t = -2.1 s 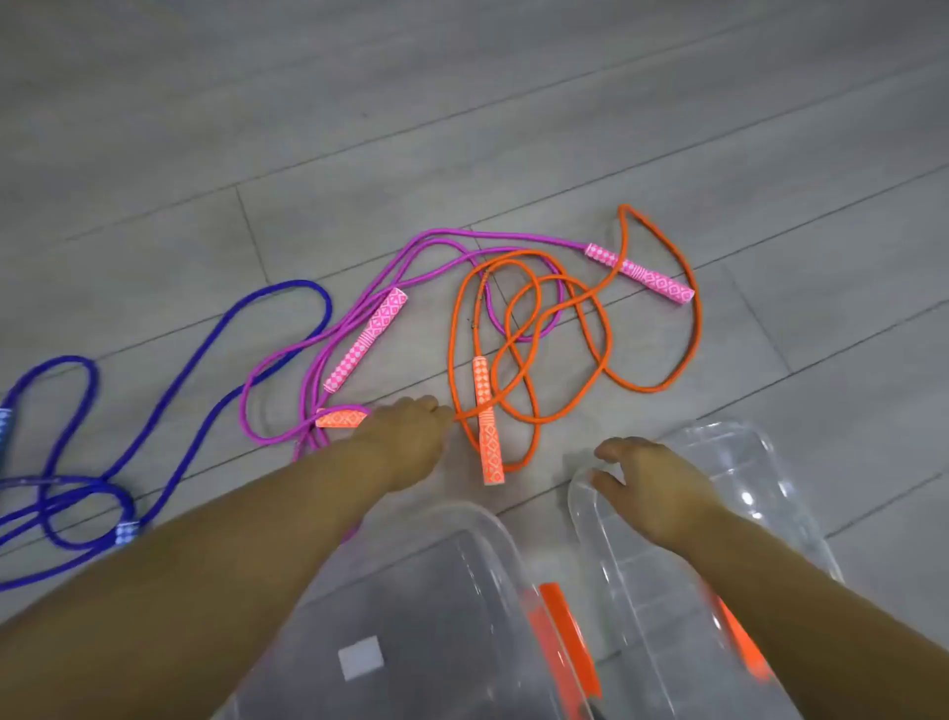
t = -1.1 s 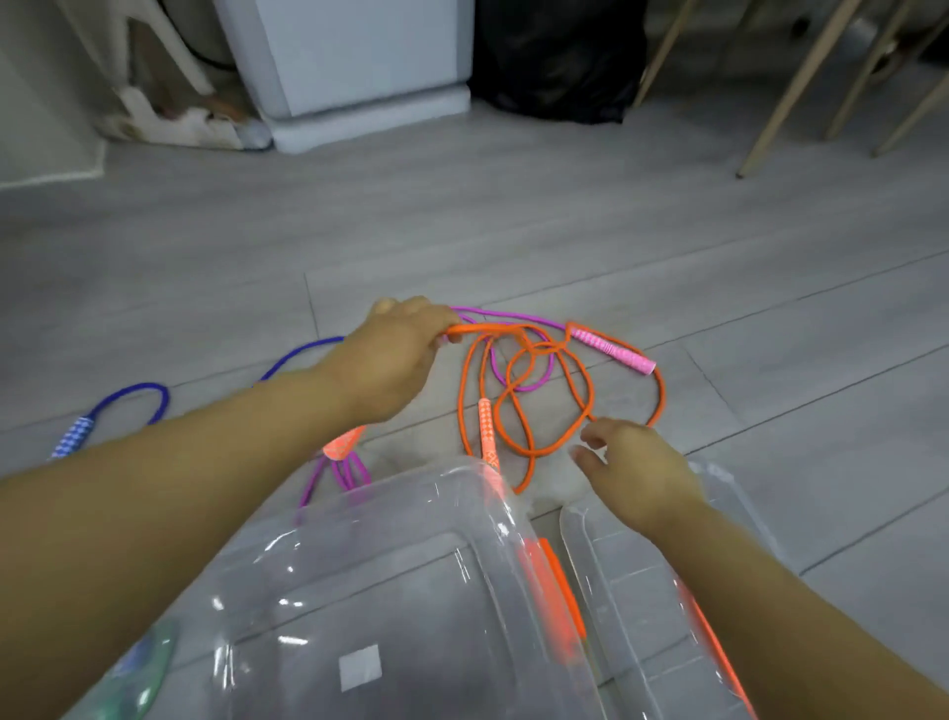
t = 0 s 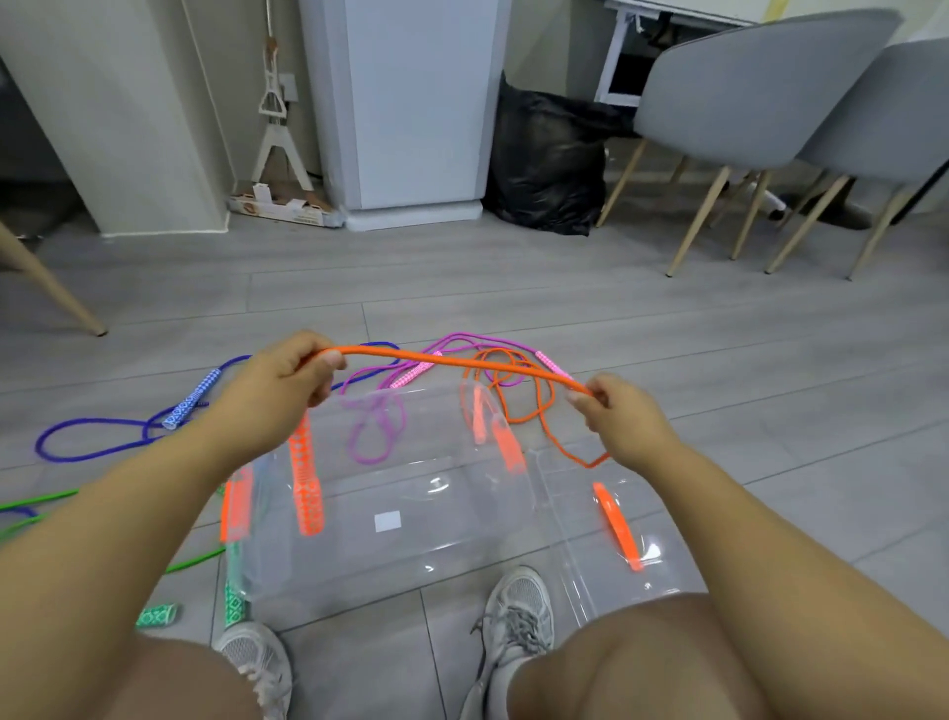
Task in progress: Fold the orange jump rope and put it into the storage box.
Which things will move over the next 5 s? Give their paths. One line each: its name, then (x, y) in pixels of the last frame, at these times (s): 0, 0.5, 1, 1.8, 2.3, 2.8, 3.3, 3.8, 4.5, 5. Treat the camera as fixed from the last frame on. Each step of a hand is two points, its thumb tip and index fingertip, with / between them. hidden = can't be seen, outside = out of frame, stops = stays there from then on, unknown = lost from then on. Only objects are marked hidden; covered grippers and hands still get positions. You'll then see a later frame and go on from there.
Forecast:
orange jump rope: (474, 371) (451, 366) (445, 362) (414, 388) (391, 386) (365, 393) (317, 408) (362, 385) (285, 367) (331, 364)
left hand: (336, 351)/(345, 368) (368, 345)/(379, 361) (397, 355)/(412, 365) (383, 310)/(409, 354) (299, 280)/(313, 287) (312, 291)/(352, 312) (240, 303)/(255, 324) (359, 342)/(363, 361) (254, 307)/(264, 333) (339, 320)/(339, 340)
right hand: (569, 392)/(581, 406) (512, 377)/(506, 396) (504, 398)/(506, 422) (413, 405)/(402, 410) (432, 421)/(434, 446) (428, 426)/(430, 442) (505, 420)/(514, 440) (410, 360)/(401, 392) (508, 392)/(512, 406) (458, 341)/(442, 321)

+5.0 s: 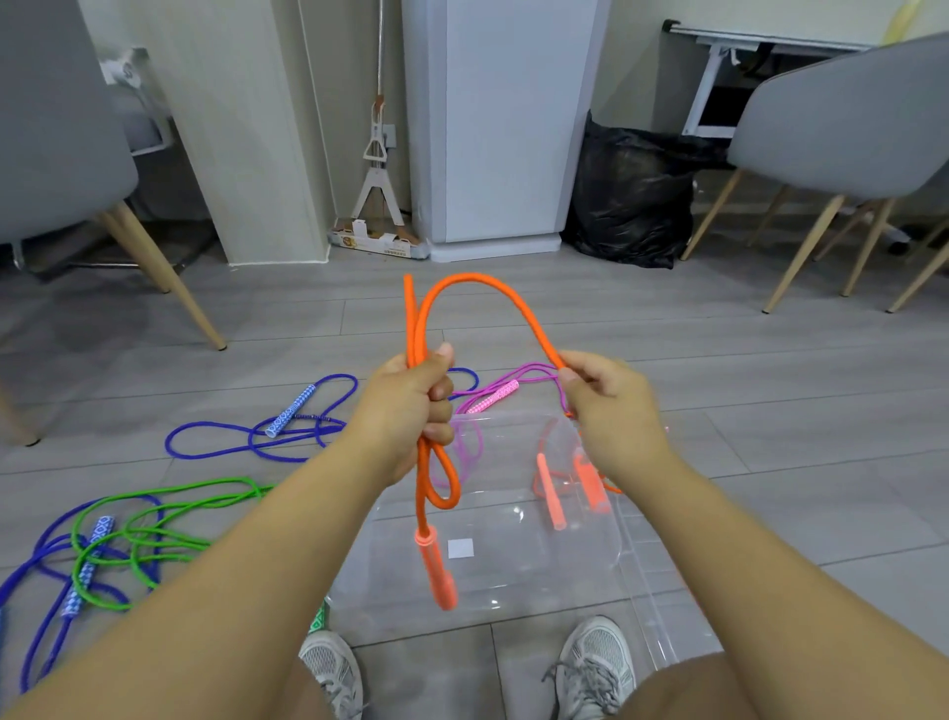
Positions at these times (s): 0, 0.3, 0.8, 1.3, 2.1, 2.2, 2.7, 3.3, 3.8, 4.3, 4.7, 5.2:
orange jump rope: (437, 386) (451, 376) (438, 379) (382, 390) (447, 411) (451, 411) (410, 396) (434, 407) (503, 438) (578, 422) (584, 410) (531, 389)
left hand: (449, 344)/(448, 364) (462, 345)/(483, 358) (454, 339)/(469, 368) (363, 316)/(367, 347) (476, 438)/(460, 397) (474, 432)/(469, 399) (426, 393)/(411, 380) (461, 370)/(438, 391) (544, 417)/(526, 424) (604, 393)/(594, 403) (607, 374)/(609, 391) (545, 349)/(556, 370)
right hand: (559, 371)/(543, 350) (513, 380)/(509, 378) (492, 399)/(485, 401) (588, 449)/(594, 469) (482, 387)/(476, 410) (480, 384)/(472, 402) (547, 424)/(550, 429) (578, 364)/(581, 382) (667, 427)/(675, 434) (712, 402)/(696, 381) (621, 390)/(629, 392) (595, 422)/(600, 423)

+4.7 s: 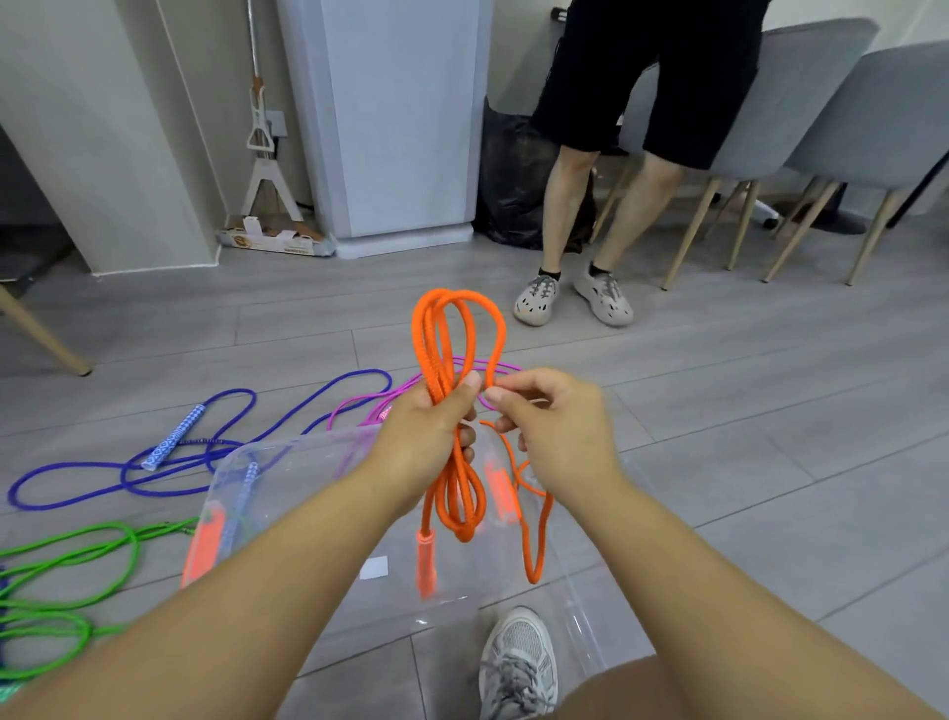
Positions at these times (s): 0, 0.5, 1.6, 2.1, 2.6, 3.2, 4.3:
orange jump rope: (452, 413) (397, 396) (356, 414) (367, 423) (313, 404) (330, 402) (233, 377)
left hand: (476, 372)/(478, 390) (409, 350)/(423, 373) (406, 364)/(364, 390) (422, 439)/(406, 423) (348, 388)/(328, 398) (370, 364)/(355, 387) (244, 311)/(227, 347)
right hand: (489, 388)/(492, 390) (468, 424)/(471, 425) (439, 430)/(435, 455) (408, 396)/(396, 420) (454, 425)/(461, 435) (414, 370)/(420, 377) (512, 445)/(528, 466)

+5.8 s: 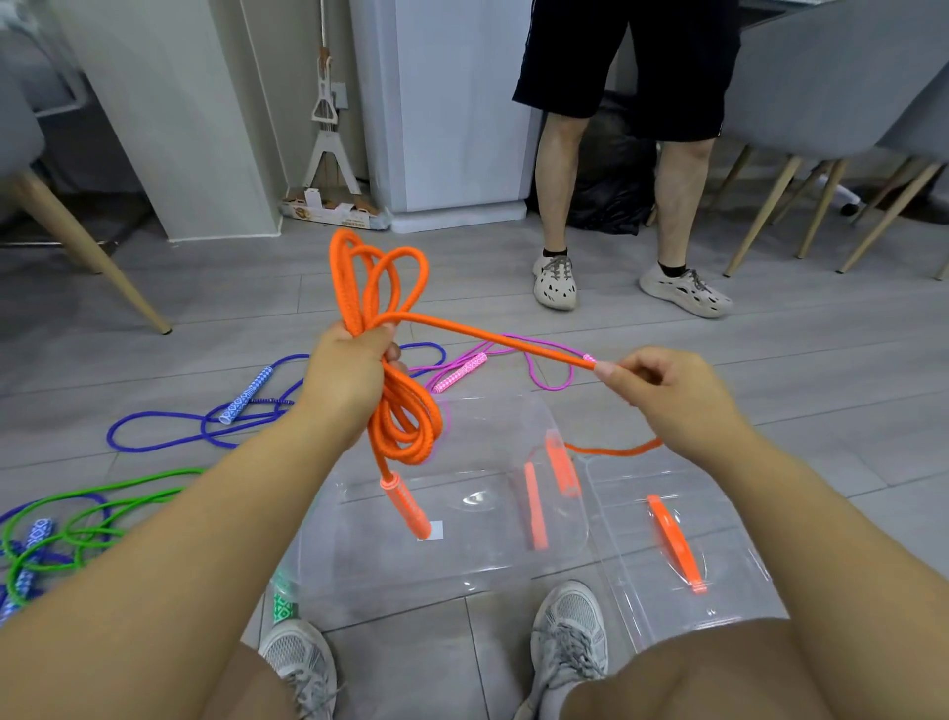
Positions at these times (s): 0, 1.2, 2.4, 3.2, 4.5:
orange jump rope: (385, 356) (442, 355) (439, 460) (403, 388) (449, 455)
left hand: (387, 325)/(391, 334) (459, 333)/(462, 355) (460, 502)/(451, 461) (440, 352)/(414, 373) (463, 460)/(447, 453)
right hand: (595, 363)/(614, 393) (485, 385)/(501, 380) (510, 331)/(503, 322) (477, 445)/(461, 445) (465, 378)/(472, 369)

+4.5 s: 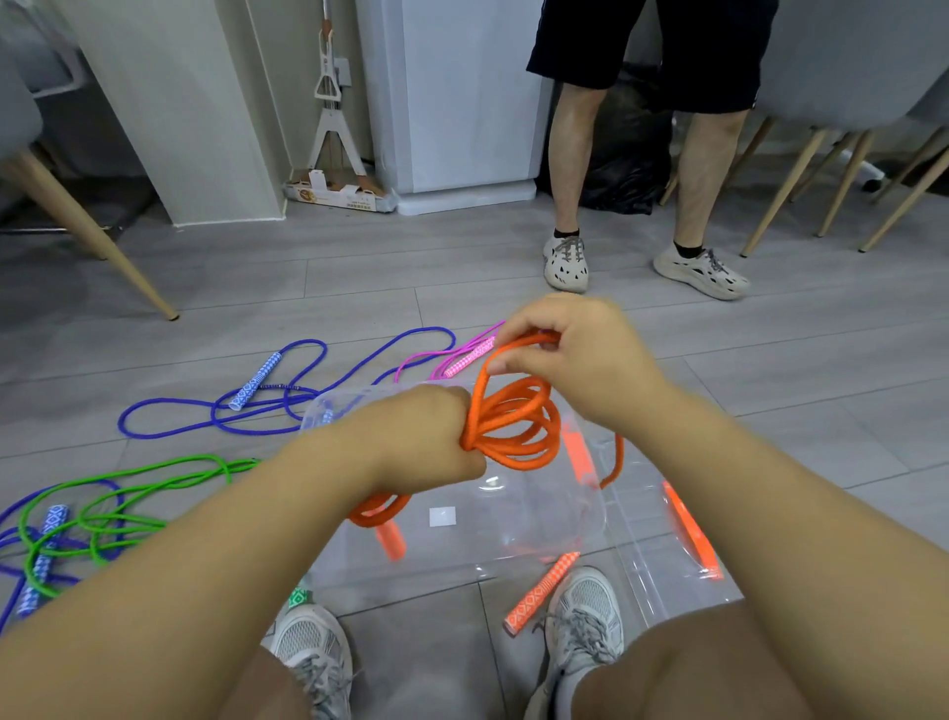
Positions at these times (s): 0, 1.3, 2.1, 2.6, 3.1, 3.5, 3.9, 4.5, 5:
orange jump rope: (467, 442) (446, 404) (427, 359) (455, 413) (445, 372) (432, 379) (464, 438) (427, 377) (457, 424)
left hand: (481, 448)/(464, 440) (477, 430)/(449, 421) (452, 335)/(453, 315) (482, 430)/(448, 423) (493, 386)/(487, 375) (464, 349)/(455, 363) (516, 471)/(476, 435) (462, 329)/(460, 333) (528, 454)/(481, 438)
right hand: (484, 362)/(490, 353) (477, 374)/(472, 377) (492, 398)/(485, 421) (489, 369)/(483, 371) (525, 362)/(520, 390) (484, 396)/(488, 408) (477, 376)/(493, 363) (495, 399)/(488, 413) (486, 370)/(505, 373)

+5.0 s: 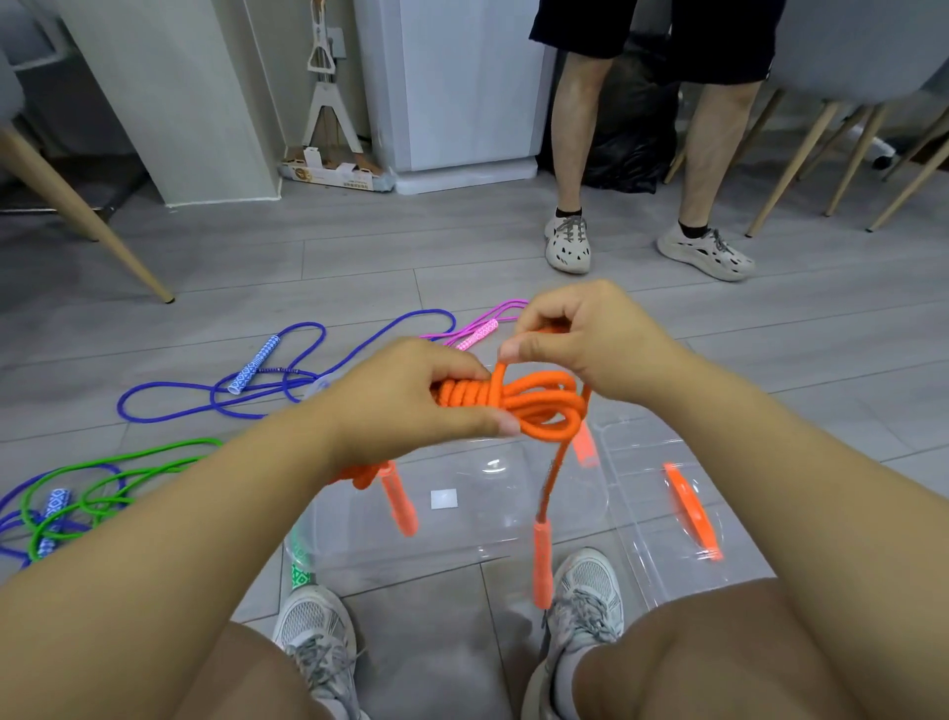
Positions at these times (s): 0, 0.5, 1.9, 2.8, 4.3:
orange jump rope: (460, 408) (423, 376) (456, 362) (486, 348) (411, 281)
left hand: (532, 439)/(484, 422) (468, 336)/(478, 324) (485, 399)/(485, 353) (491, 404)/(515, 337) (412, 303)/(406, 335)
right hand: (489, 352)/(509, 355) (488, 380)/(495, 390) (490, 308)/(491, 342) (521, 279)/(513, 310) (579, 319)/(603, 326)

